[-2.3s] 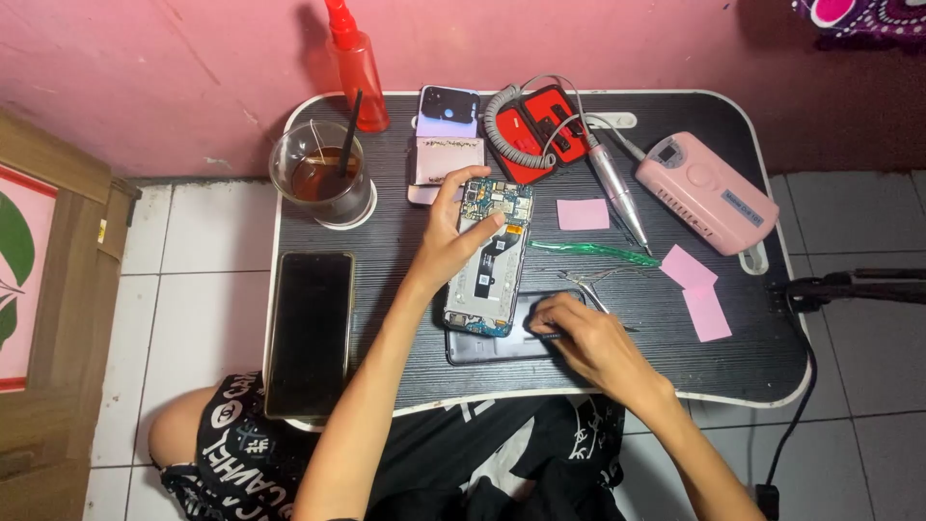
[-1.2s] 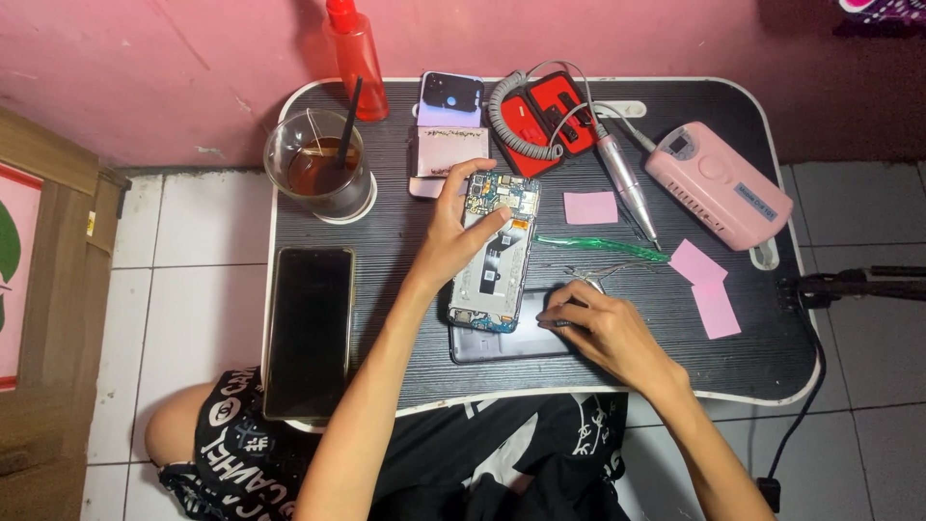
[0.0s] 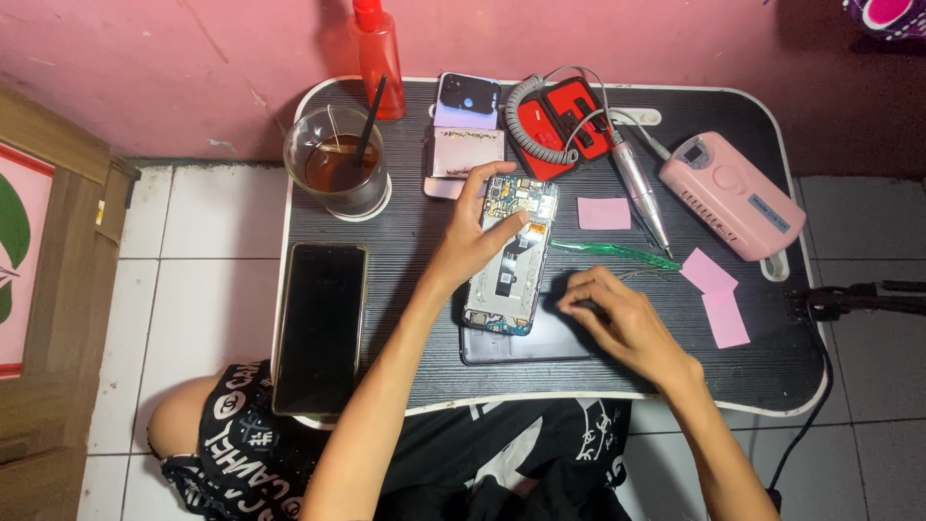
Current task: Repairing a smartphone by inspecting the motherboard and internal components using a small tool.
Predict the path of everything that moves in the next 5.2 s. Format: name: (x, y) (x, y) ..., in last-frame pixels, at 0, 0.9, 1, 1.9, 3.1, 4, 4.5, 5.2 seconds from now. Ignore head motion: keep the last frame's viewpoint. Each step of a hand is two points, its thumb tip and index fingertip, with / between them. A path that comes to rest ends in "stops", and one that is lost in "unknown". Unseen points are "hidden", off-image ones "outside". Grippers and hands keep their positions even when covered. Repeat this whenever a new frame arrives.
small black screwdriver: hidden (571, 220) (573, 222) (571, 231) (591, 205) (576, 220) stops
left hand: (527, 216)/(513, 165) (532, 214)/(540, 184) (534, 215)/(542, 185) (535, 223)/(541, 177) (530, 226)/(530, 173) (527, 229)/(524, 179) (528, 228)/(526, 180) (532, 232)/(533, 181)
right hand: (567, 311)/(564, 310) (547, 205)/(546, 209) (549, 207)/(548, 211) (549, 207)/(552, 213) (564, 201)/(561, 200) (556, 202)/(554, 206) (559, 205)/(557, 210) (545, 221)/(542, 218)

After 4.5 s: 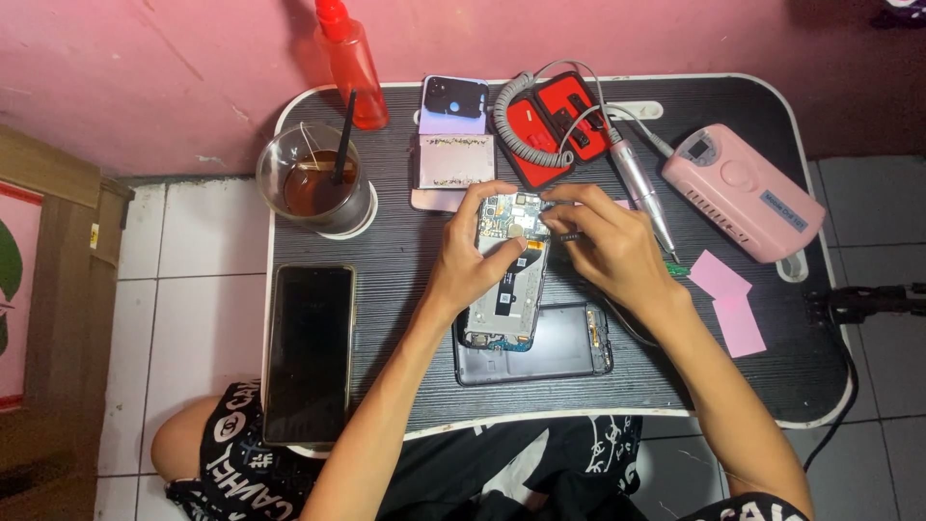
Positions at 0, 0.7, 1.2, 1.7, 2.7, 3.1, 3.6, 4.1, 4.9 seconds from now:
small black screwdriver: (569, 236) (569, 235) (528, 223) (527, 226) (527, 222) (533, 211) (524, 217) (523, 209) (536, 196)
left hand: (520, 242)/(516, 191) (525, 247)/(523, 192) (520, 245)/(513, 182) (515, 247)/(513, 178) (515, 250)/(507, 178) (515, 243)/(506, 172) (515, 247)/(503, 176) (513, 246)/(503, 173) (510, 246)/(499, 180)
right hand: (551, 218)/(550, 223) (537, 236)/(533, 234) (518, 235)/(522, 227) (520, 241)/(522, 229) (523, 238)/(522, 229) (512, 230)/(515, 221) (517, 233)/(522, 218) (517, 233)/(522, 217) (519, 224)/(526, 209)

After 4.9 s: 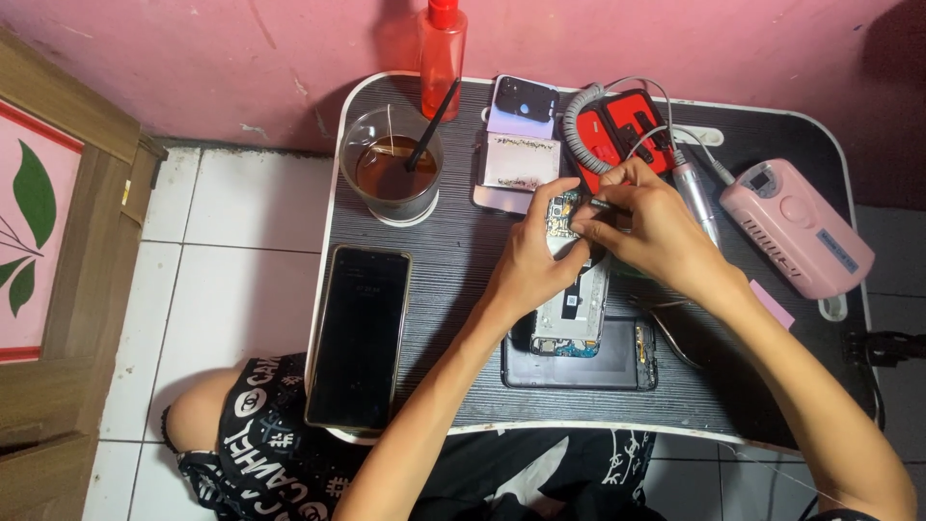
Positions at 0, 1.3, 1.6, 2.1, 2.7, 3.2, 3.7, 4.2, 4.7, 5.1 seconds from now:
small black screwdriver: (603, 207) (587, 265) (590, 263) (586, 267) (562, 286) (588, 267) (587, 269) (570, 276) (656, 212) hidden
left hand: (577, 254)/(576, 187) (572, 234)/(560, 185) (573, 238)/(563, 188) (567, 248)/(563, 211) (566, 242)/(562, 194) (576, 244)/(564, 198) (575, 240)/(563, 192) (577, 237)/(563, 191) (601, 264)/(591, 206) (608, 263)/(595, 194)
right hand: (583, 232)/(590, 219) (594, 268)/(576, 253) (586, 268)/(583, 259) (604, 271)/(585, 266) (575, 281)/(560, 250) (571, 272)/(564, 264) (562, 273)/(568, 260) (565, 272)/(570, 268) (606, 224)/(606, 212) (601, 237)/(604, 225)

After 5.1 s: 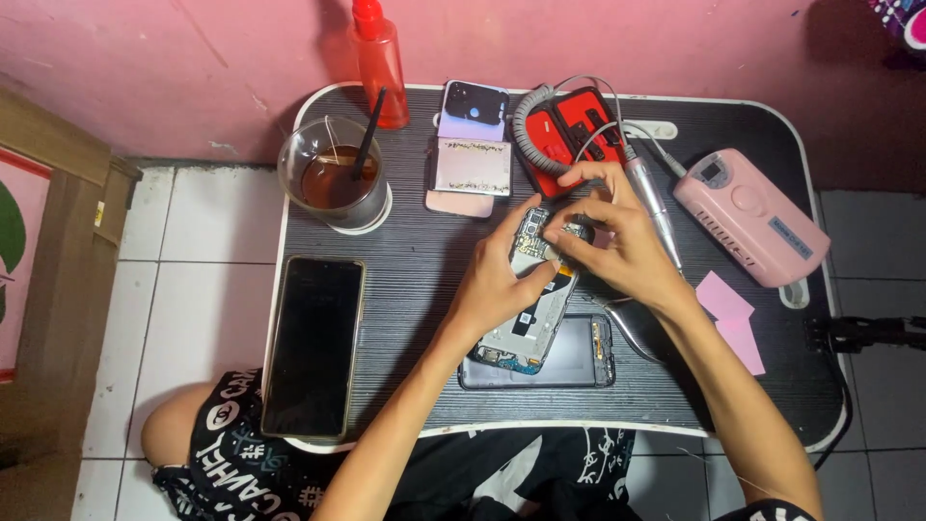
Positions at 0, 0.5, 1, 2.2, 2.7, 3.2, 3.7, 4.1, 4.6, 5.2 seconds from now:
opened smartphone with exposed motherboard: (531, 291) (542, 302) (548, 301) (550, 299) (547, 290) stops
small black screwdriver: hidden hidden hidden (594, 259) (665, 209) (624, 227) (582, 259) (583, 260) (576, 263) (571, 274)
left hand: (552, 263)/(539, 195) (559, 283)/(529, 208) (563, 275)/(533, 200) (535, 257)/(532, 213) (525, 256)/(518, 214) (527, 257)/(519, 214) (531, 257)/(522, 214) (526, 259)/(519, 214) stops
right hand: (544, 237)/(546, 225) (552, 259)/(554, 251) (557, 255)/(553, 251) (562, 252)/(561, 248) (619, 199)/(618, 198) (577, 222)/(579, 219) (559, 247)/(554, 249) (557, 246)/(553, 247) (549, 246)/(546, 248) (553, 250)/(546, 253)

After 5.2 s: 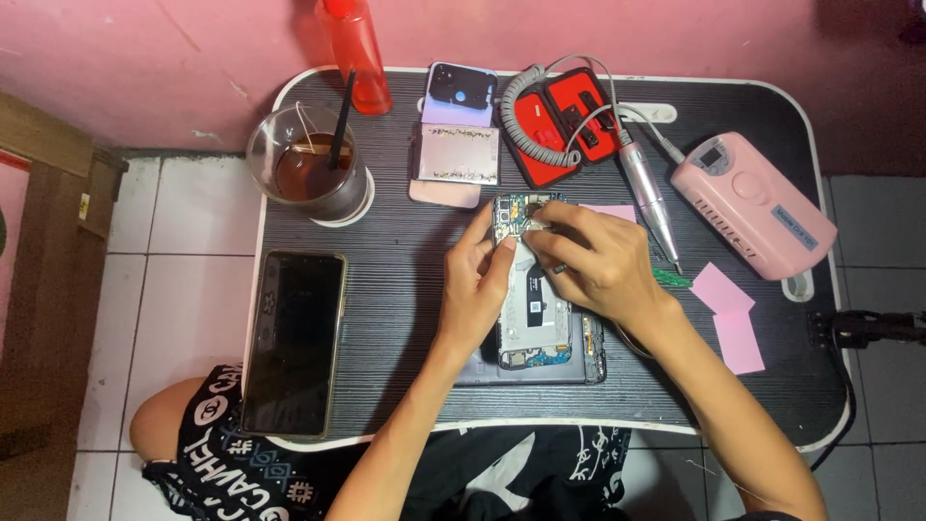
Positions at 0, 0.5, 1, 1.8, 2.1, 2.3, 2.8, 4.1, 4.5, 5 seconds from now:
small black screwdriver: (558, 268) (575, 258) (559, 257) (566, 257) (557, 266) (556, 272) (547, 284) (566, 263) (552, 288) (569, 264)
left hand: (508, 247)/(500, 203) (507, 232)/(498, 189) (512, 243)/(503, 198) (510, 249)/(493, 192) (511, 246)/(515, 187) (509, 249)/(516, 192) stops

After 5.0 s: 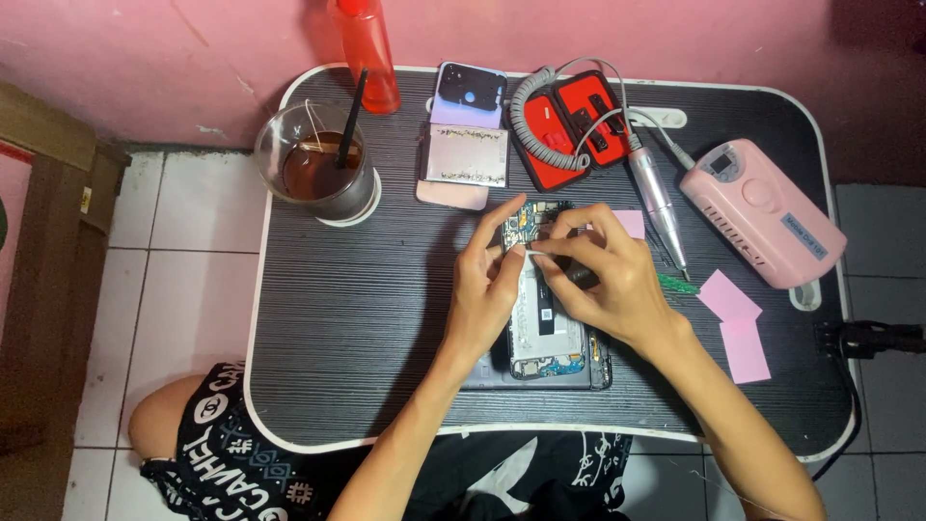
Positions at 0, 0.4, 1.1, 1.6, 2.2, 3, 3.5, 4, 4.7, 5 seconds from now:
opened smartphone with exposed motherboard: (544, 289) (544, 291) (538, 293) (516, 279) (513, 289) stops
small black screwdriver: (577, 269) (602, 200) (624, 212) (609, 219) (566, 239) (562, 243) (559, 247) (553, 247) stops
right hand: (547, 255)/(541, 251) (606, 211)/(575, 183) (601, 217)/(618, 177) (586, 226)/(609, 203) (562, 241)/(575, 232) (557, 246)/(570, 237) (547, 249)/(555, 235) (546, 247)/(549, 234) (552, 243)/(547, 229) (563, 250)/(562, 243)

